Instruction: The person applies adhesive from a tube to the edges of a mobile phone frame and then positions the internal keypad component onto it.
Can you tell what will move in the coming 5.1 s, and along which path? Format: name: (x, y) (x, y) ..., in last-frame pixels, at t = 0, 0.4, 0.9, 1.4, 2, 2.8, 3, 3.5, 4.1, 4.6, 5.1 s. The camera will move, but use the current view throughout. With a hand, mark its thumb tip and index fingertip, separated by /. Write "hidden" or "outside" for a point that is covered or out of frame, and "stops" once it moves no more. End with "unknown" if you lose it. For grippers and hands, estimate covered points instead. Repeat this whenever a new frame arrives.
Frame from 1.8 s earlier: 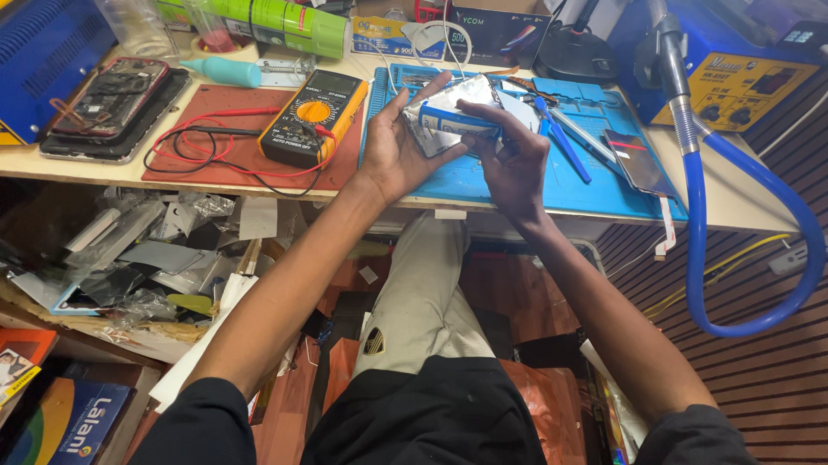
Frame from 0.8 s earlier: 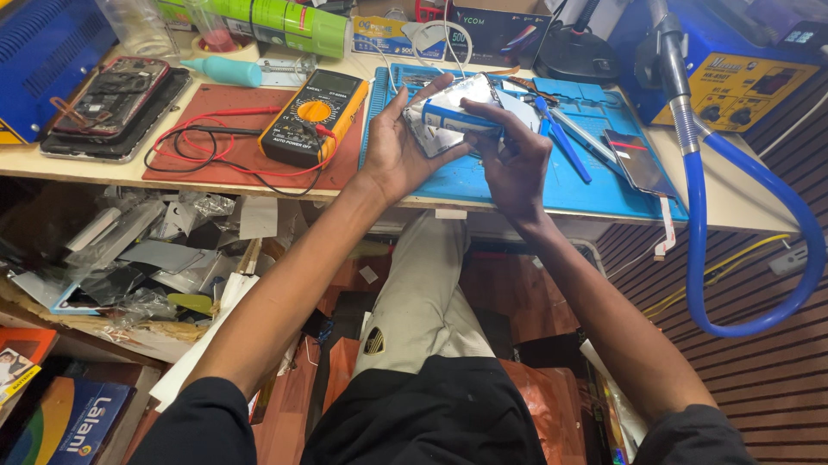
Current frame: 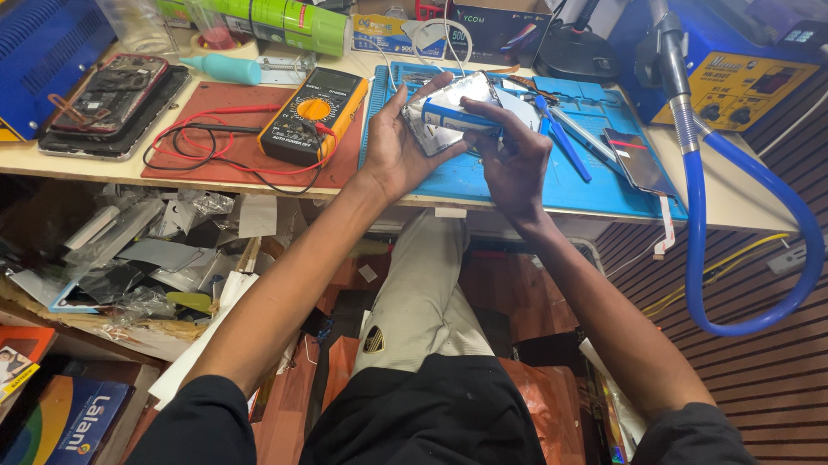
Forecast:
blue and white adhesive tube: (461, 119) (463, 118) (465, 117) (465, 116) (466, 116) (467, 116) (468, 115) (471, 114) stops
right hand: (471, 134)/(469, 101) (472, 132)/(470, 100) (471, 133)/(472, 98) (471, 133)/(473, 99) (471, 133)/(473, 99) (474, 134)/(475, 99) (473, 135)/(476, 100) (477, 131)/(479, 98) stops

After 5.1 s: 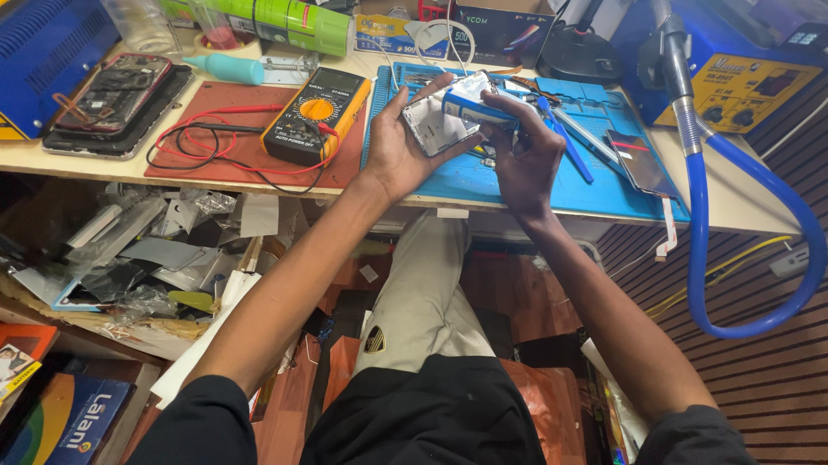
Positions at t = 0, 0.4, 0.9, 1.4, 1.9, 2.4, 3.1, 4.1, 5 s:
blue and white adhesive tube: (480, 111) (480, 111) (482, 110) (483, 110) (488, 107) (491, 108) (492, 107) (494, 105) (500, 104)
right hand: (483, 127)/(486, 93) (484, 130)/(487, 95) (484, 128)/(489, 94) (486, 128)/(490, 92) (490, 124)/(495, 89) (491, 123)/(497, 88) (491, 124)/(499, 89) (494, 120)/(503, 87) (497, 117)/(507, 83)

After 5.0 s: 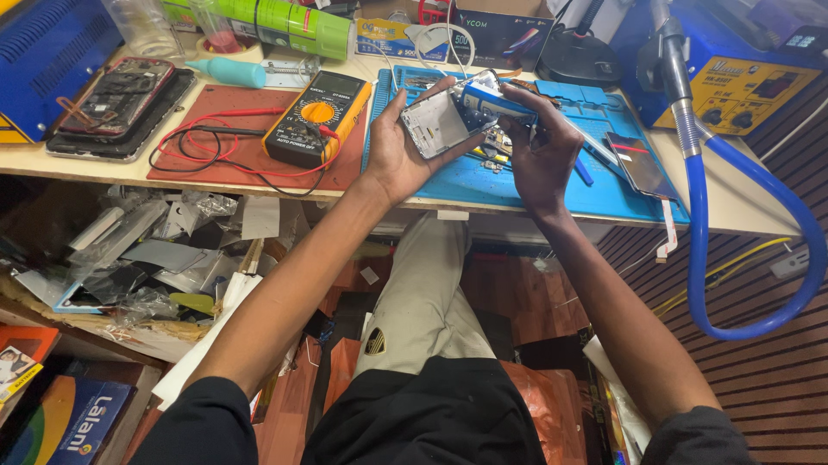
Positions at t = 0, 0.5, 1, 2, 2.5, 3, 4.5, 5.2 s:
right hand: (497, 118)/(506, 85) (498, 119)/(508, 86) (499, 123)/(509, 89) (503, 117)/(513, 85) (507, 118)/(515, 84) (503, 116)/(512, 83) (508, 113)/(523, 81) (509, 112)/(522, 80)

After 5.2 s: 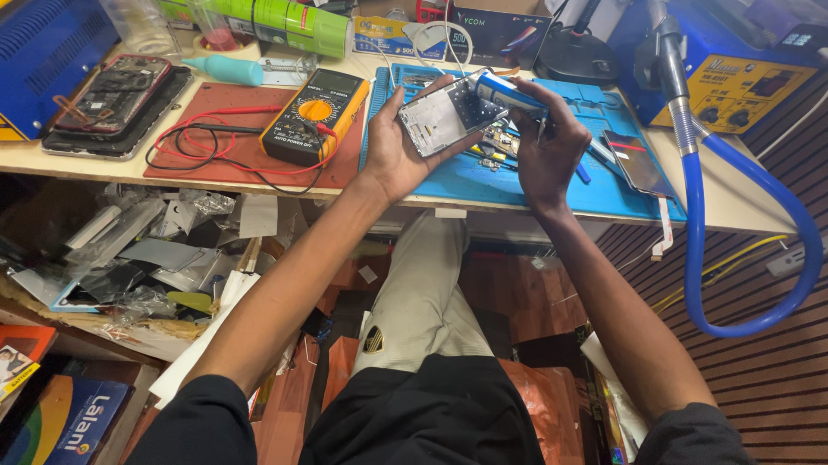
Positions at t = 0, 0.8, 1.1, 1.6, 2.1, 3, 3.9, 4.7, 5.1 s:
blue and white adhesive tube: (511, 97) (517, 97) (514, 96) (515, 96) (517, 95) (522, 94) stops
right hand: (508, 111)/(521, 79) (513, 110)/(526, 80) (512, 110)/(526, 78) (513, 110)/(526, 77) (515, 108)/(528, 78) (520, 107)/(534, 76) stops

